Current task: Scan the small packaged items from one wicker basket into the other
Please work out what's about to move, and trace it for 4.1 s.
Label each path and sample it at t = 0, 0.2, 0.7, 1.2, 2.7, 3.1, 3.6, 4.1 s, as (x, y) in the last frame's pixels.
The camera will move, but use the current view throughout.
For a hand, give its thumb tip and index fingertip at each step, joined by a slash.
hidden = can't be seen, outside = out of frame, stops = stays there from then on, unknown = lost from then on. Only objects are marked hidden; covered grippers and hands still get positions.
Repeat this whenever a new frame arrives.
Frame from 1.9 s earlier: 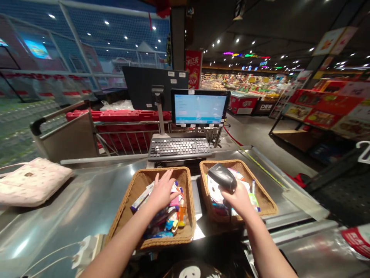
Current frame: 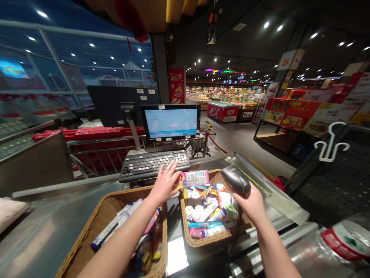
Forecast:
black handheld barcode scanner: (236, 181) (228, 177) (197, 177) (186, 182) (167, 193) (160, 201) (153, 210) (152, 214)
long pink and purple stationery pack: (194, 178) (186, 176) (159, 167) (144, 168) (120, 176) (112, 187) (103, 213) (100, 230)
left hand: (178, 186)/(181, 174) (169, 184)/(172, 171) (141, 179)/(145, 164) (127, 182)/(130, 166) (106, 189)/(109, 172) (97, 200)/(102, 183) (93, 226)/(98, 208) (102, 243)/(97, 239)
right hand: (233, 190)/(233, 186) (225, 187)/(226, 184) (198, 190)/(196, 181) (188, 196)/(185, 187) (169, 208)/(168, 202) (163, 216)/(160, 206) (154, 228)/(155, 223) (153, 232)/(153, 224)

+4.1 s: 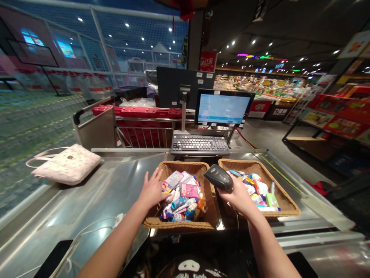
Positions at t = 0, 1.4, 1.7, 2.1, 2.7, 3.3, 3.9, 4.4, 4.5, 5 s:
black handheld barcode scanner: (219, 178) (284, 171) (284, 170) (289, 172) (293, 173) (278, 166) (249, 160) (237, 163) (236, 164) (238, 166)
pink and cream correction tape pack: hidden hidden hidden hidden (235, 179) (239, 161) (216, 143) (205, 145) stops
left hand: (170, 191)/(164, 188) (238, 194)/(240, 191) (242, 190)/(239, 186) unknown
right hand: (222, 190)/(221, 185) (283, 181)/(282, 178) (284, 180)/(284, 178) (287, 181)/(285, 176) (291, 182)/(290, 178) (278, 175)/(276, 167) (255, 170)/(248, 156) (244, 175)/(234, 160) (244, 176)/(233, 161) (245, 177)/(236, 162)

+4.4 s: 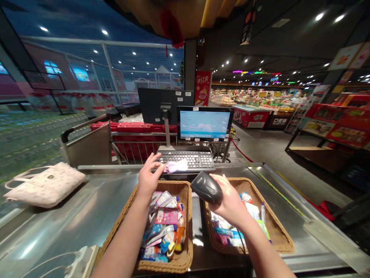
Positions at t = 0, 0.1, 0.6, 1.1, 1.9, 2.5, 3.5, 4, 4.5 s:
black handheld barcode scanner: (207, 188) (206, 189) (208, 191) (211, 190) (211, 196) (213, 201) (248, 196) (276, 193) (272, 191)
pink and cream correction tape pack: (176, 166) (175, 166) (174, 169) (168, 186) (163, 201) hidden hidden hidden hidden
left hand: (164, 165)/(164, 169) (163, 166)/(164, 169) (161, 169)/(161, 172) (156, 186)/(156, 190) (166, 217)/(168, 211) (206, 209)/(217, 186) (244, 204)/(249, 183) (225, 212)/(222, 206) (229, 214)/(229, 207)
right hand: (214, 203)/(203, 184) (214, 204)/(203, 186) (215, 205)/(204, 187) (211, 203)/(211, 203) (213, 208)/(210, 205) (217, 214)/(210, 191) (244, 208)/(240, 196) (270, 202)/(269, 199) (267, 200)/(266, 199)

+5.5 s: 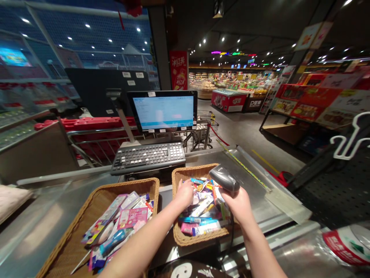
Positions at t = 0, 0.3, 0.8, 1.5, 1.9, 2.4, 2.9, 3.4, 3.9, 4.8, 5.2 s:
black handheld barcode scanner: (225, 180) (225, 179) (200, 176) (148, 199) (145, 201) (149, 201) (148, 203) (174, 192) (209, 186) (207, 184) (182, 195)
pink and cream correction tape pack: hidden (188, 187) (158, 167) (117, 177) (111, 180) (121, 199) (128, 240) hidden hidden hidden (135, 250)
blue pen-shaped package: (197, 220) (197, 220) (197, 220) hidden hidden hidden hidden hidden (198, 221) (176, 190) (145, 178)
left hand: (193, 193)/(196, 192) (180, 180)/(181, 185) (140, 167)/(142, 173) (85, 180)/(90, 186) (79, 187)/(85, 192) (97, 203)/(100, 208) (112, 235)/(114, 242) (132, 227)/(132, 224) (187, 224)/(188, 214) (165, 191)/(166, 192) (128, 186)/(132, 185)
right hand: (221, 190)/(221, 185) (220, 190)/(221, 186) (196, 188)/(197, 179) (155, 212)/(147, 198) (151, 215)/(143, 201) (152, 215)/(147, 202) (152, 217)/(147, 205) (176, 205)/(174, 191) (208, 199)/(207, 186) (209, 197)/(207, 183) (186, 209)/(181, 194)

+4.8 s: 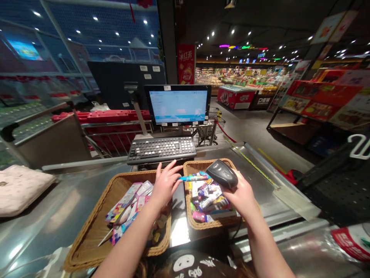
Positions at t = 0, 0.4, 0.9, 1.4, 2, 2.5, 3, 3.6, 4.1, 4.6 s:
black handheld barcode scanner: (222, 175) (200, 183) (184, 183) (175, 180) (175, 181) (170, 183) (166, 185) (192, 177) (230, 175) (238, 174)
blue pen-shaped package: (193, 178) (170, 165) (157, 162) (154, 160) (152, 162) (146, 177) (148, 200) (153, 212) (144, 215) (144, 215)
left hand: (181, 179)/(182, 180) (150, 172)/(153, 171) (136, 168)/(139, 168) (133, 167)/(136, 166) (132, 168)/(134, 169) (128, 185)/(130, 185) (135, 204)/(138, 205) (148, 212)/(146, 214) (190, 211)/(190, 208) (214, 218)/(212, 220)
right hand: (224, 187)/(221, 174) (204, 195)/(199, 182) (190, 195)/(183, 184) (183, 192)/(175, 179) (182, 193)/(176, 180) (176, 195)/(169, 185) (172, 197)/(166, 189) (195, 190)/(191, 178) (231, 186)/(230, 172) (239, 185)/(238, 172)

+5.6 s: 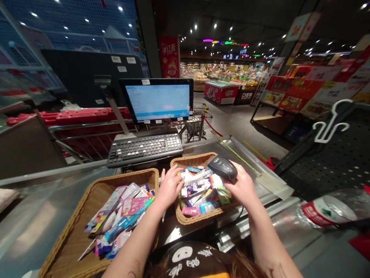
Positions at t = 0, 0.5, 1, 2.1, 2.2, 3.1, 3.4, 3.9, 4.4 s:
black handheld barcode scanner: (223, 168) (205, 167) (185, 166) (163, 178) (160, 180) (156, 187) (185, 175) (215, 169) (218, 165)
slim white box with purple ends: (196, 178) (166, 161) (144, 152) (121, 178) (120, 184) (114, 208) hidden hidden hidden
left hand: (183, 182)/(183, 186) (144, 164)/(145, 172) (117, 156)/(120, 165) (93, 186)/(98, 193) (92, 192)/(98, 199) (116, 231)/(118, 229) (134, 211)/(137, 208) (191, 198)/(190, 194) (197, 198)/(200, 191)
right hand: (225, 180)/(223, 166) (209, 178)/(205, 166) (189, 177)/(184, 166) (169, 189)/(163, 180) (167, 190)/(160, 181) (162, 199)/(155, 188) (188, 187)/(184, 173) (216, 180)/(216, 166) (220, 176)/(218, 164)

